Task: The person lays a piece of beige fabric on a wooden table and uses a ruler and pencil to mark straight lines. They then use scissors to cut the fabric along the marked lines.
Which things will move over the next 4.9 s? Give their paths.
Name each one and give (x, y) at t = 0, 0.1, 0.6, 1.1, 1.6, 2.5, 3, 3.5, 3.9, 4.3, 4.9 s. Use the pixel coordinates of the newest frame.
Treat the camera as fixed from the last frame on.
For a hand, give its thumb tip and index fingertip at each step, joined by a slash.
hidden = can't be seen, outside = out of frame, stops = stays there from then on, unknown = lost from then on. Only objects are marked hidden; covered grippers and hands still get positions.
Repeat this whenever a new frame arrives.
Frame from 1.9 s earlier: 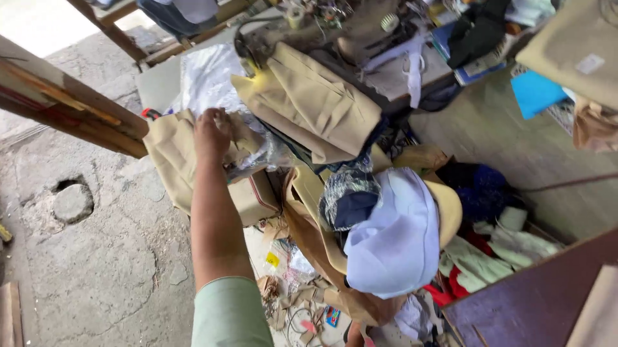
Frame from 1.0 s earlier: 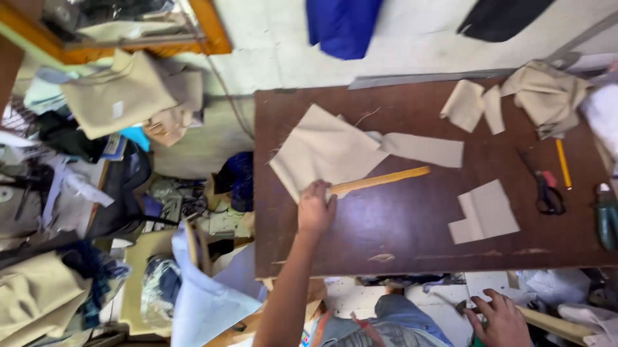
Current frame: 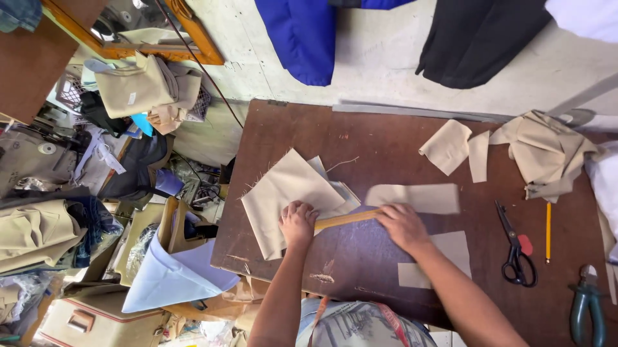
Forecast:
long beige fabric panel: (290, 196) (289, 196) (292, 220) (280, 220) (346, 221) (345, 232) (348, 183) (354, 230) (346, 238) (338, 245) (347, 233)
wooden ruler: (346, 219) (372, 209) (433, 182) stops
long rounded beige pattern piece: (413, 198) (446, 200) (499, 199) stops
notched beige pattern piece: (439, 258) (439, 258) (467, 267) (560, 244) stops
left hand: (317, 215)/(311, 209) (308, 211)/(304, 210) (226, 266)/(220, 265) (214, 270)/(211, 277) (247, 247)/(241, 248) (243, 203)/(242, 181) (212, 152)/(221, 153) (233, 233)/(240, 221) (242, 205)/(230, 198) (243, 200)/(230, 191) (233, 183)/(231, 190)
right hand: (384, 223)/(377, 215) (412, 215)/(404, 208) (408, 246)/(419, 231) (317, 208)/(310, 190) (457, 249)/(468, 234) (422, 226)/(420, 204) (506, 241)/(515, 236) (482, 291)/(472, 271) (483, 256)/(503, 250) (474, 244)/(488, 246) (488, 236)/(496, 243)

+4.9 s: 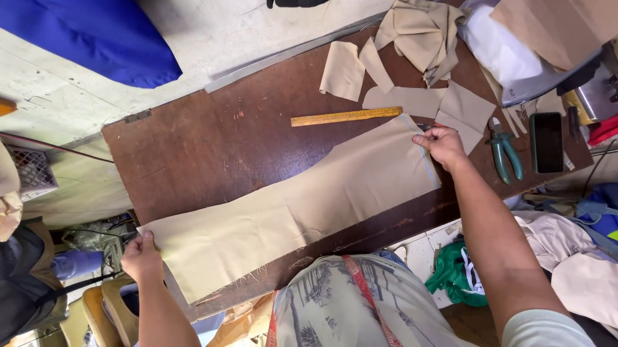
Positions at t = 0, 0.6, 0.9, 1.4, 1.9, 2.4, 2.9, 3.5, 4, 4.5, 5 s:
long beige fabric panel: (297, 210) (305, 206) (313, 202) (300, 207) (291, 207) (293, 205) (306, 208) stops
wooden ruler: (346, 116) (346, 116) (346, 116) (346, 116) (346, 116) (346, 116) (346, 116) (346, 116) (351, 120) (321, 177) (283, 242)
yellow pencil: hidden hidden hidden hidden hidden hidden hidden (462, 86) (455, 92) (482, 80) (367, 208)
black scissors: (429, 127) (429, 127) (429, 127) (429, 127) (429, 127) (429, 127) (437, 129) (471, 105) (478, 88) hidden hidden
notched beige pattern piece: (465, 114) (465, 114) (465, 114) (465, 114) (465, 114) (465, 114) (465, 114) (476, 95) (493, 102) hidden hidden
left hand: (149, 232)/(152, 240) (151, 217)/(151, 221) (162, 229)/(152, 225) (164, 237)/(147, 232) (209, 230)/(184, 216) (230, 232)/(209, 214) (278, 210)/(260, 190) (398, 191)/(397, 164) (350, 128)/(350, 116) (311, 171)/(327, 167) (272, 239)/(273, 230)
right hand: (412, 138)/(421, 141) (420, 142)/(428, 136) (422, 145)/(427, 139) (424, 157)/(430, 150) (418, 154)/(425, 150) (417, 156)/(422, 150) (446, 132)/(446, 124) (461, 107)/(472, 104) (450, 110)/(456, 106) (455, 95)/(483, 72) (365, 213)/(355, 200)

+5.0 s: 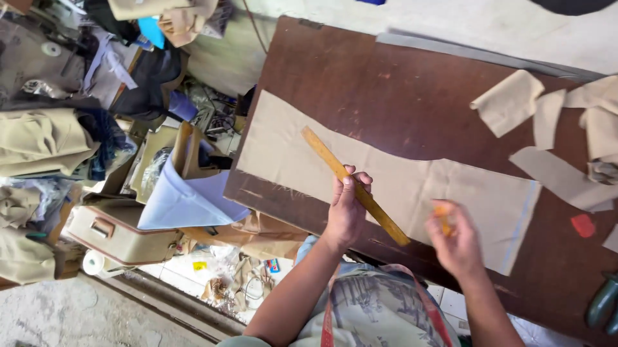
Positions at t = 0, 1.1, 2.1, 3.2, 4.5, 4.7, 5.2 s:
wooden ruler: (355, 186) (247, 175) (251, 170) (251, 167) (332, 219) stops
yellow pencil: (443, 218) (311, 235) (278, 166) (275, 159) (371, 197) (373, 177) (359, 204)
left hand: (347, 178)/(353, 172) (242, 178)/(242, 174) (240, 176)/(241, 167) (242, 177)/(244, 164) (333, 221)/(342, 186) stops
right hand: (435, 223)/(433, 206) (312, 233)/(309, 222) (276, 167)/(278, 162) (276, 162)/(274, 155) (365, 189)/(365, 189) (366, 170)/(368, 175) (355, 196)/(356, 193)

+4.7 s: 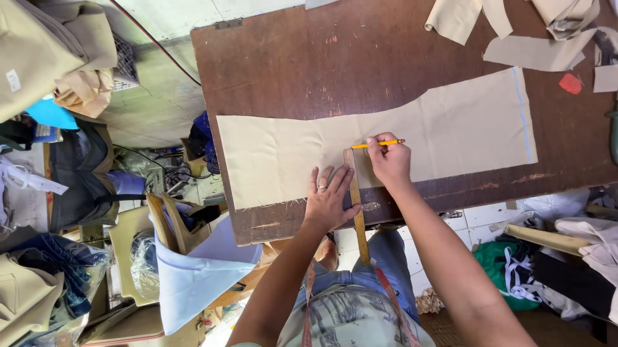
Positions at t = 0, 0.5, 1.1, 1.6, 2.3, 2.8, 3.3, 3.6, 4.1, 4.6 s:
wooden ruler: (356, 206) (358, 208) (463, 202) (486, 200) (481, 191) (487, 190) (555, 112) (576, 103) stops
yellow pencil: (378, 144) (389, 175) (484, 226) (527, 214) (505, 130) (538, 186) (582, 142) (605, 42) outside outside
metal L-square ruler: outside outside outside outside outside outside outside outside outside (441, 18)
left hand: (361, 207)/(352, 169) (362, 209)/(352, 171) (470, 204)/(462, 163) (503, 188)/(492, 142) (500, 185)/(489, 140) (502, 184)/(492, 139) (345, 180)/(315, 179) (295, 194)/(265, 193) (297, 217)/(280, 214) (390, 88)/(417, 61)
right hand: (369, 141)/(371, 145) (381, 170)/(379, 166) (460, 231)/(471, 219) (523, 216)/(520, 206) (499, 126)/(500, 126) (523, 189)/(529, 175) (565, 145)/(573, 136) (575, 54)/(583, 37) outside outside

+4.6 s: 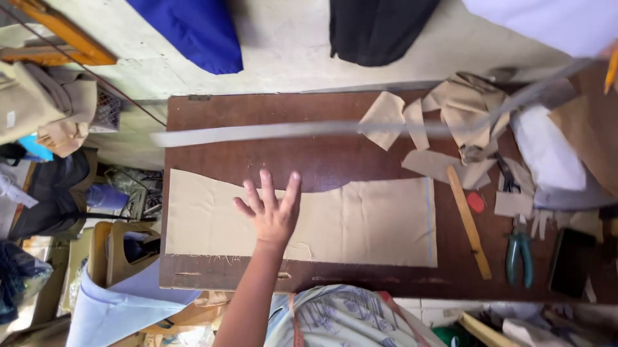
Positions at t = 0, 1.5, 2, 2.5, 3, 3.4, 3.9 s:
yellow pencil: (611, 69) (457, 324) (456, 325) (461, 327) (441, 241) (445, 227) (424, 220)
metal L-square ruler: (362, 127) (369, 231) (372, 230) (371, 230) (365, 230) (366, 230) (364, 225)
left hand: (292, 183)/(297, 173) (311, 234)/(267, 228) (313, 232)/(269, 225) stops
right hand: (585, 88)/(578, 73) (434, 307)/(442, 317) (434, 307)/(443, 318) (437, 310)/(448, 314) (437, 241)/(438, 233) (435, 224)/(437, 217) (489, 233)/(514, 227)

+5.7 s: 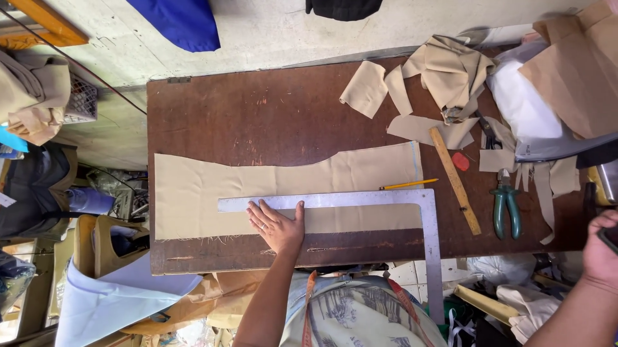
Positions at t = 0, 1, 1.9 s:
black smartphone: (609, 238) (546, 226) hidden
right hand: outside (521, 240)/(554, 244) unknown

